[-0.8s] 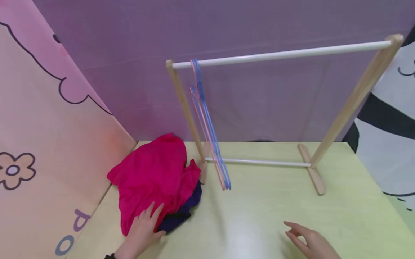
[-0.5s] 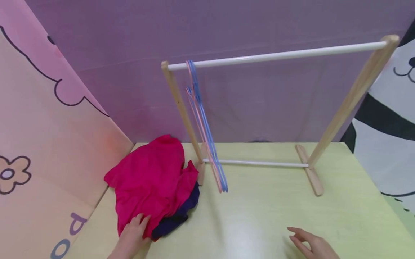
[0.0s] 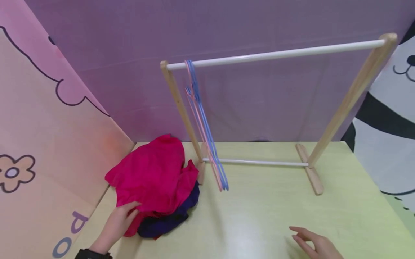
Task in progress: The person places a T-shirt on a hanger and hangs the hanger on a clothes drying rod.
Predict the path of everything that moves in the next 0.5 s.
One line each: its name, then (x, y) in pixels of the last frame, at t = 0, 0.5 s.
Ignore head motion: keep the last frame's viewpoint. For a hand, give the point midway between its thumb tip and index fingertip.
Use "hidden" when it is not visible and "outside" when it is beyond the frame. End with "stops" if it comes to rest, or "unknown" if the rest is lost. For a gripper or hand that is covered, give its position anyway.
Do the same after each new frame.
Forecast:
left hand: (142, 209) (145, 169)

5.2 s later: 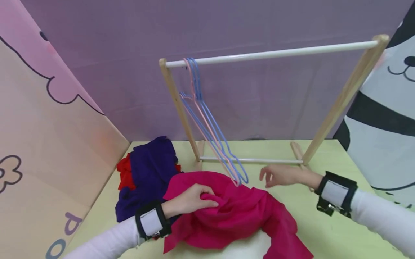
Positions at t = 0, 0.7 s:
left hand: (217, 203) (216, 191)
right hand: (262, 181) (219, 128)

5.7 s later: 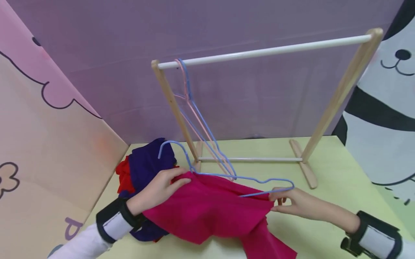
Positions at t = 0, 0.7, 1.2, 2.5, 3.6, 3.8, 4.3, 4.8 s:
magenta T-shirt: (217, 207) (227, 210) (230, 213) (234, 212) (272, 216) hidden hidden hidden
blue wire hanger: (200, 183) (200, 186) (215, 185) (230, 194) (307, 185) hidden hidden hidden
left hand: (193, 179) (195, 185) (212, 185) (227, 196) (213, 179) (208, 179) (203, 183) unknown
right hand: (272, 209) (291, 197) (267, 208) (274, 197) (354, 185) unknown

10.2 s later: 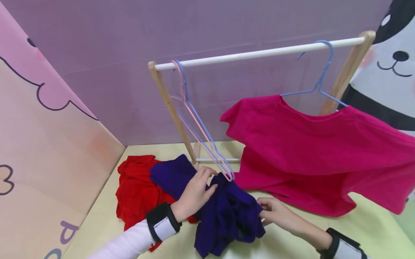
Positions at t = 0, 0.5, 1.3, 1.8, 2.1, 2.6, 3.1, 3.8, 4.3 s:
dark purple T-shirt: (217, 207) (218, 206) (239, 194) (252, 206) (242, 214) (235, 216) (235, 217) (234, 216) (229, 217)
blue wire hanger: (196, 121) (196, 121) (196, 121) (196, 121) (196, 121) (196, 121) (196, 121) (197, 111) (234, 101)
left hand: (219, 182) (223, 211) (207, 193) (204, 185) (207, 190) (212, 193) (214, 197) (212, 196) (206, 190)
right hand: (254, 213) (258, 210) (290, 179) (304, 181) (286, 190) (238, 155) (212, 145) (226, 123) (275, 119)

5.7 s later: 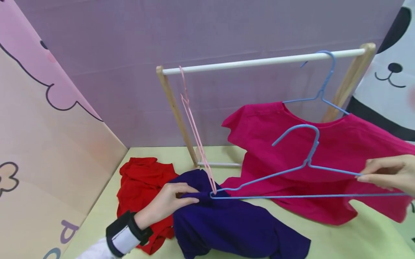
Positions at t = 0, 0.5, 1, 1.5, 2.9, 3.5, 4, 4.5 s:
dark purple T-shirt: (230, 223) (230, 224) (231, 224) (232, 225) (227, 221) (223, 217) (226, 216) (230, 220)
blue wire hanger: (306, 178) (304, 181) (275, 192) (240, 201) (216, 201) (197, 189) (193, 190) (218, 198)
left hand: (200, 198) (202, 198) (208, 208) (215, 211) (210, 201) (193, 189) (188, 191) (212, 197)
right hand: (361, 176) (354, 177) (323, 189) (284, 201) (238, 217) (266, 209) (290, 201) unknown

